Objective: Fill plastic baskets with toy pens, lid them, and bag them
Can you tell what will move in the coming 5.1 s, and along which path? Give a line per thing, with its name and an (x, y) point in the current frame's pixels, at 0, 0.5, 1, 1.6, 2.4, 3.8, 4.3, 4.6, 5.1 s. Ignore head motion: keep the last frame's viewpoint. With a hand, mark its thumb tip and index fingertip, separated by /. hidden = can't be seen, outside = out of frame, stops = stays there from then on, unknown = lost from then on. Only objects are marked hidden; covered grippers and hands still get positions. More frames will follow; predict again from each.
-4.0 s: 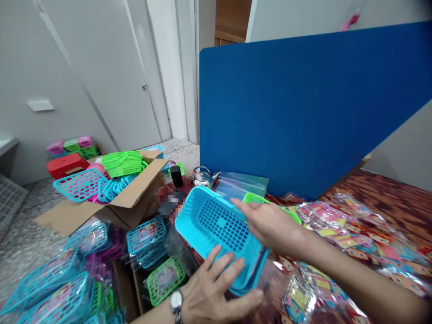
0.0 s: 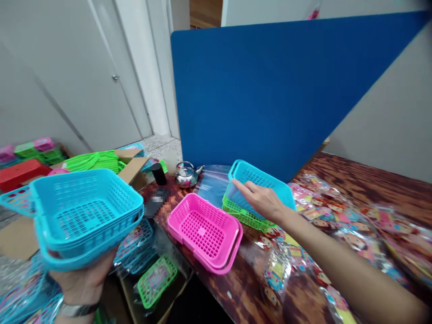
large stack of blue baskets: (88, 216) (100, 216) (111, 217) (106, 229) (100, 171) stops
small stack of blue baskets: (260, 191) (254, 193) (248, 197) (248, 197) (248, 197) (248, 197) (248, 197) (248, 197) hidden
large stack of pink baskets: (205, 231) (205, 231) (205, 231) (205, 228) hidden (169, 245) (154, 257) (147, 252) (138, 227)
small stack of pink baskets: hidden hidden hidden hidden hidden hidden (196, 193) (241, 155) (224, 191)
right hand: (250, 192)/(232, 181) (236, 208)/(226, 197) (214, 203)/(210, 192) (205, 261)/(186, 243) unknown

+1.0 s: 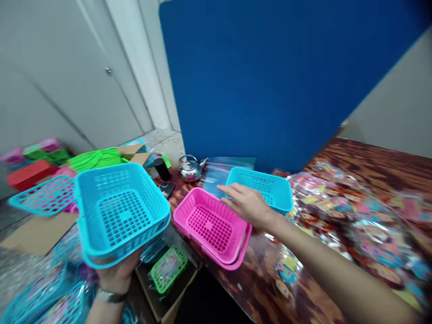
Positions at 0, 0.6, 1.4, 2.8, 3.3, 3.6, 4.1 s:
large stack of blue baskets: (121, 212) (119, 224) (108, 168) stops
large stack of pink baskets: (212, 226) (219, 223) hidden (186, 244) (168, 252) (161, 246) (159, 223)
small stack of pink baskets: hidden hidden hidden hidden (206, 192) (256, 146) (235, 187)
left hand: (94, 235)/(108, 215) (88, 247)/(95, 232) (116, 198)/(112, 196) (167, 245)/(160, 229) (147, 255)/(154, 247) (135, 252)/(138, 245) (118, 237)/(147, 220)
right hand: (224, 198)/(219, 187) (216, 256)/(196, 238) unknown

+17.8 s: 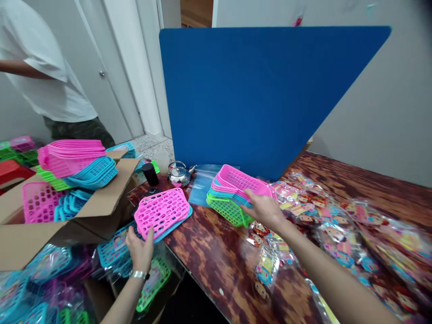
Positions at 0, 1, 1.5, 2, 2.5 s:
small stack of blue baskets: (231, 196) (225, 221) (198, 184) (154, 208) (162, 202)
small stack of pink baskets: (242, 183) (230, 191) (209, 153) (154, 187) (160, 183)
green basket: (229, 211) (213, 242) (226, 246) (218, 247) (221, 245)
left hand: (155, 227)/(143, 222) (192, 242)/(184, 222) (206, 256)/(196, 231) (205, 263)/(196, 242) (189, 269)/(177, 240)
right hand: (244, 204)/(244, 194) (243, 216)/(238, 209) (213, 182)/(208, 174) (165, 201)/(162, 197) (199, 200)/(192, 185)

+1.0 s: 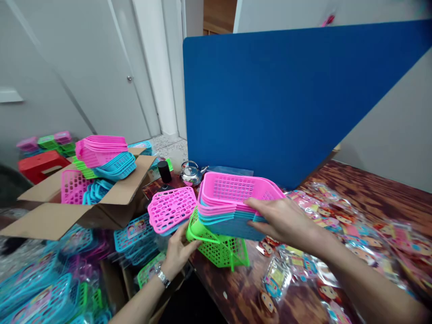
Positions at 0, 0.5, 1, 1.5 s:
small stack of blue baskets: (233, 223) (208, 183) (165, 203) (173, 198)
small stack of pink baskets: (240, 193) (222, 154) (167, 183) (172, 180)
green basket: (219, 243) (233, 249) (224, 249) (227, 248)
left hand: (198, 240)/(192, 220) (211, 255)/(203, 230) (209, 263)/(203, 241) (193, 266)/(185, 237)
right hand: (252, 220)/(247, 213) (224, 183)/(219, 175) (175, 198)/(173, 193) (208, 201)/(203, 185)

